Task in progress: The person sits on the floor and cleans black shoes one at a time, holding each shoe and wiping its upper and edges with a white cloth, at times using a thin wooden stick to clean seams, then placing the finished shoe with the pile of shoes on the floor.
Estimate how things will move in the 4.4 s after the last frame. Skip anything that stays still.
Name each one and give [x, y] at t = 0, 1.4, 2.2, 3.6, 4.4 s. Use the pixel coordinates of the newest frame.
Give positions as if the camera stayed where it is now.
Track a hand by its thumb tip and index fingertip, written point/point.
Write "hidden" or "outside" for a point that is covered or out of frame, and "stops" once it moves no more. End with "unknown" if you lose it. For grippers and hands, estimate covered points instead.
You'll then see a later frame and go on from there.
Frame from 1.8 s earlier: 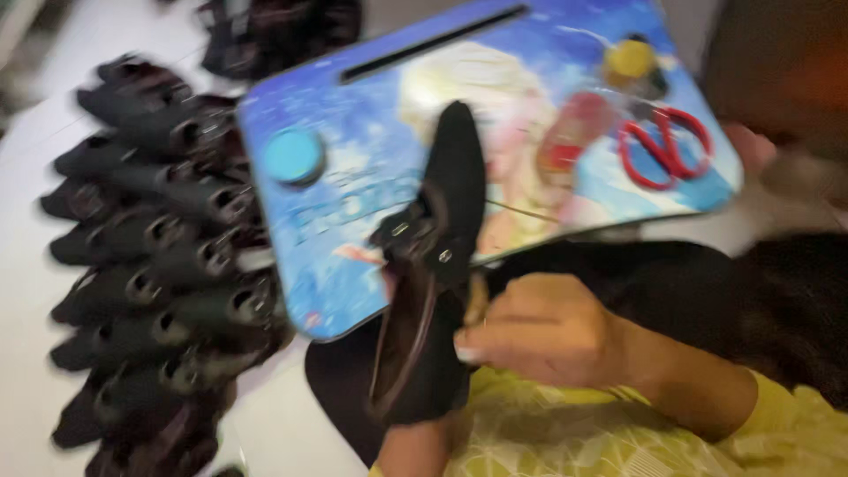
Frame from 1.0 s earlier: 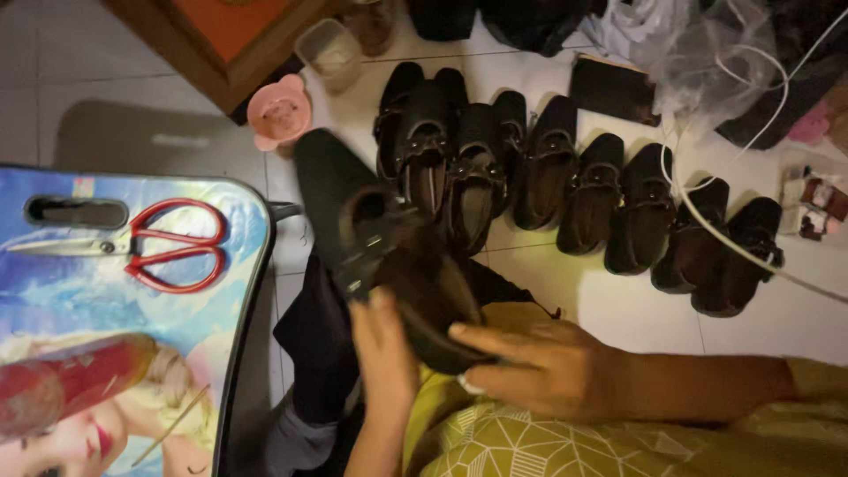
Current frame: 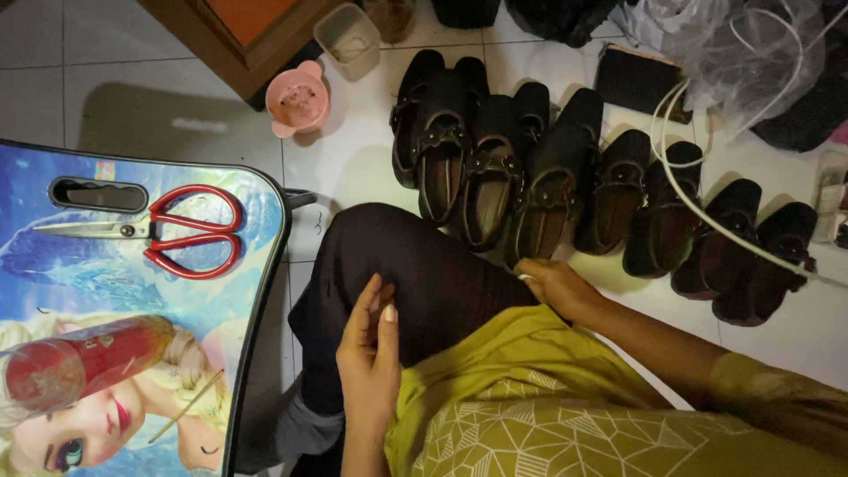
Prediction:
small white cloth: [525, 278] outside hidden outside hidden
plastic bottle with red label and yellow cap: [80, 364] [80, 364] hidden [69, 317] [167, 174]
left hand: [388, 310]/[376, 279] outside outside unknown
right hand: [524, 284]/[517, 274] [233, 476]/outside [236, 402]/[221, 401] outside [65, 116]/[77, 110]

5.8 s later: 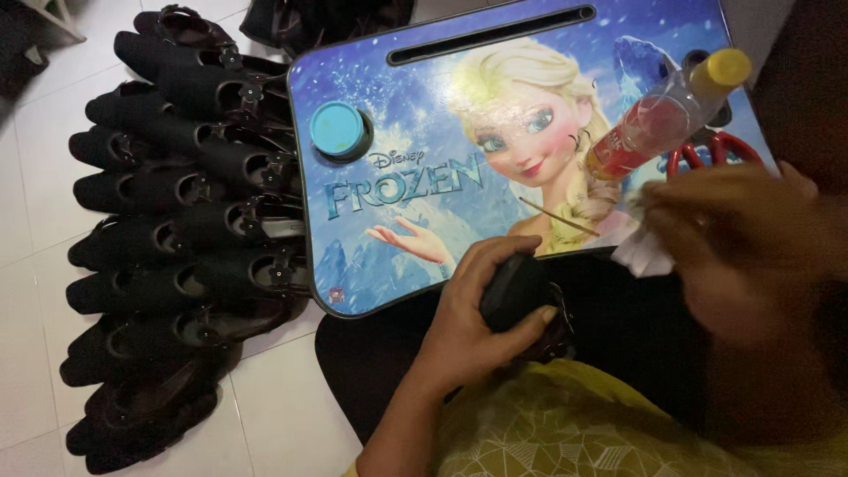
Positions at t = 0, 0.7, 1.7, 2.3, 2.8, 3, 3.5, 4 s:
black shoe with flower strap: [523, 299] [533, 295] [513, 349] [516, 349] [522, 358] [523, 357] [528, 359] [531, 352]
small white cloth: [641, 248] [533, 312] [526, 337] [522, 317] [518, 300] [505, 343] [505, 348] [550, 282]
left hand: [545, 313]/[529, 242] [554, 330]/[548, 245] [490, 246]/[494, 236] [502, 248]/[497, 240] [496, 256]/[525, 227] [499, 258]/[530, 230] [510, 258]/[541, 229] [511, 255]/[540, 228]
right hand: [661, 216]/[649, 205] [543, 304]/[546, 285] [545, 343]/[532, 333] [566, 459]/[542, 452] [519, 320]/[516, 309] [518, 341]/[516, 329] [529, 341]/[523, 325] [557, 285]/[557, 272]

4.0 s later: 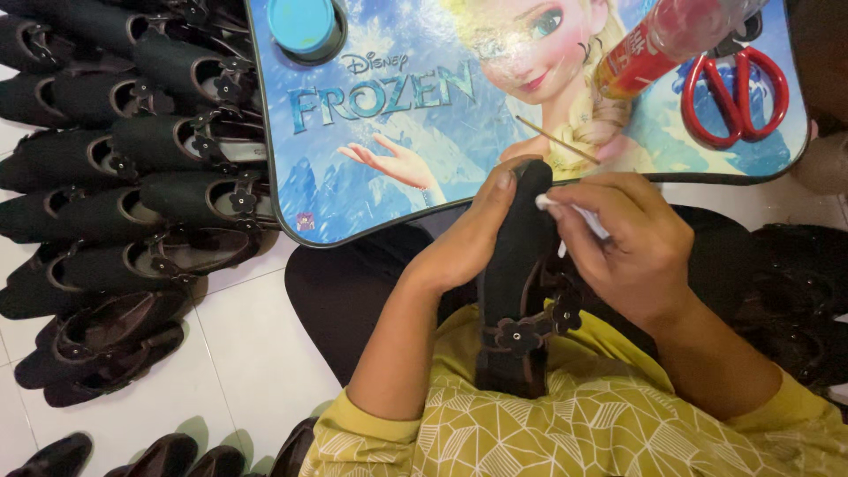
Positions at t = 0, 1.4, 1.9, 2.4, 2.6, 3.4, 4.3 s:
small white cloth: [546, 204] [520, 251] [544, 240] [516, 240] [515, 247] [513, 268] [624, 197]
left hand: [505, 173]/[537, 148] [515, 176]/[541, 154] [506, 173]/[546, 161] [516, 179]/[551, 164] [518, 177]/[553, 165] [510, 176]/[555, 166] [495, 174]/[549, 173]
right hand: [553, 208]/[555, 191] [527, 261]/[525, 246] [542, 243]/[543, 227] [524, 257]/[526, 240] [523, 262]/[525, 243] [528, 280]/[524, 258] [619, 177]/[631, 170]

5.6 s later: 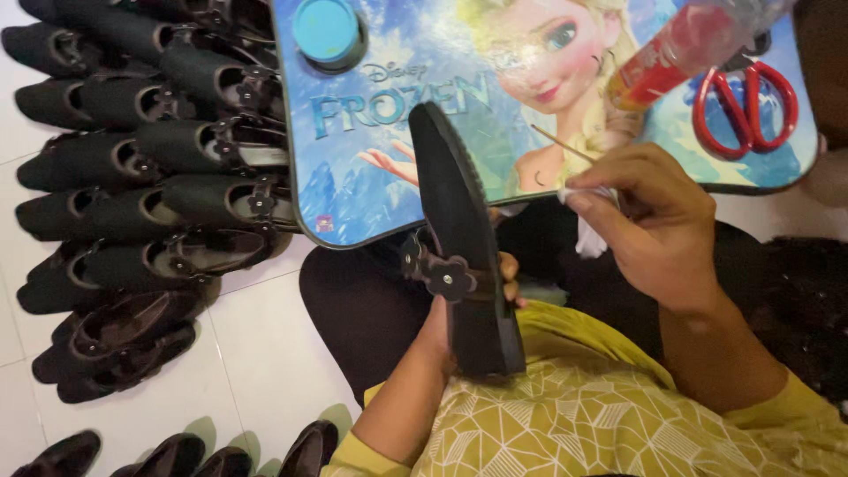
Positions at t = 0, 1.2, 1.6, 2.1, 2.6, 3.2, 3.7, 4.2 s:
black shoe with flower strap: [461, 245] [512, 268] [508, 269] [484, 273] [476, 253] [449, 256] [487, 273] [495, 280]
small white cloth: [587, 228] [589, 199] [621, 237] outside outside [771, 114] outside [778, 96]
plastic bottle with red label and yellow cap: [689, 49] [689, 49] [689, 49] [689, 49] [679, 58] [688, 91] [744, 46] [728, 45]
left hand: [467, 264]/[504, 269] [511, 296]/[516, 305] [513, 305]/[524, 290] [471, 279]/[489, 284] [461, 270]/[484, 275] [449, 268]/[479, 269] [493, 275]/[523, 260] [493, 287]/[524, 277]
right hand: [573, 202]/[579, 186] [564, 190]/[571, 179] [597, 221]/[603, 207] outside outside outside/[827, 32] [829, 42]/outside [754, 97]/[777, 59]

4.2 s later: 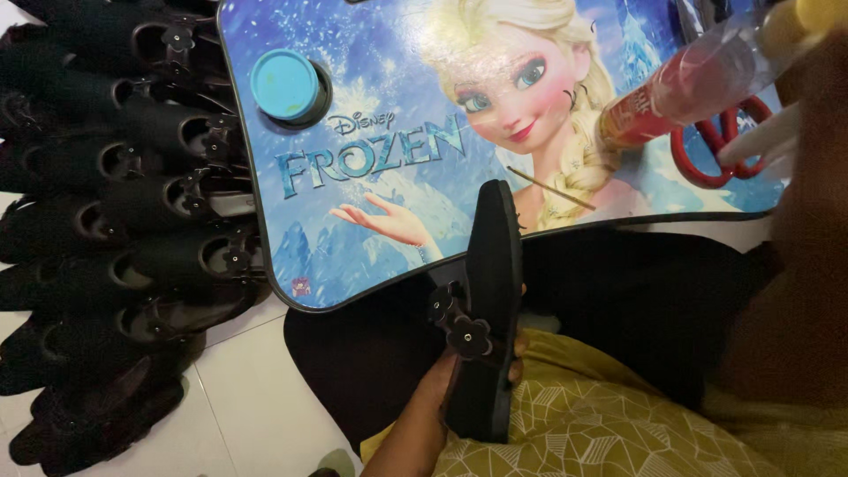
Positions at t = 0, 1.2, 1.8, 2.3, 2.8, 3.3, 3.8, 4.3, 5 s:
black shoe with flower strap: [485, 315] [488, 314] [491, 318] [492, 318] [493, 317] [487, 309] [474, 281] [451, 265] [441, 215]
small white cloth: [755, 139] [506, 254] [542, 278] [532, 265] [523, 252] [578, 239] [553, 309] [555, 376] [555, 325]
left hand: [484, 324]/[515, 308] [489, 332]/[515, 330] [499, 339]/[513, 337] [496, 346]/[511, 343] [493, 337]/[515, 339] [490, 339]/[490, 321] [480, 321]/[481, 311] [457, 297]/[466, 280] [424, 237]/[440, 212]
right hand: [731, 139]/[751, 102] [506, 257]/[510, 245] [528, 265]/[527, 253] [531, 262]/[526, 245] [535, 258]/[533, 241] [565, 218]/[570, 202] [538, 291]/[529, 278] [539, 357]/[529, 348] [560, 316]/[572, 315]

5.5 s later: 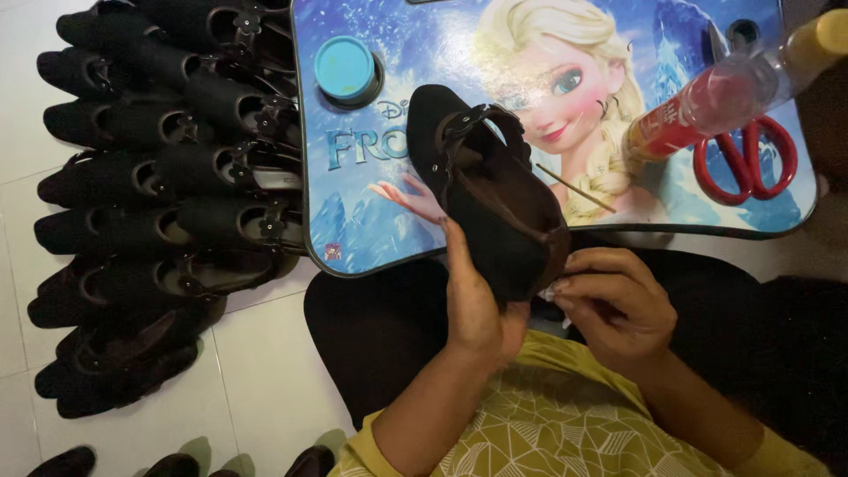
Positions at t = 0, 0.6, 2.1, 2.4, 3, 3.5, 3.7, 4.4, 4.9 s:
black shoe with flower strap: [486, 192] [510, 173] [510, 174] [524, 174] [529, 200] [527, 190] [516, 195] [538, 220] [456, 273]
small white cloth: [553, 294] [572, 257] [596, 270] [574, 264] [629, 262] [585, 244] [637, 248] [646, 276] [624, 304]
left hand: [445, 225]/[501, 197] [503, 253]/[473, 201] [503, 247]/[471, 196] [522, 256]/[487, 201] [502, 250]/[490, 206] [509, 257]/[486, 206] [494, 257]/[479, 212] [468, 272]/[528, 263] [414, 314]/[412, 306]
right hand: [563, 295]/[572, 286] [567, 240]/[574, 228] [596, 261]/[602, 248] [558, 267]/[564, 251] [632, 234]/[634, 221] [578, 240]/[583, 229] [639, 220]/[648, 210] [621, 272]/[624, 264] [605, 334]/[603, 259]

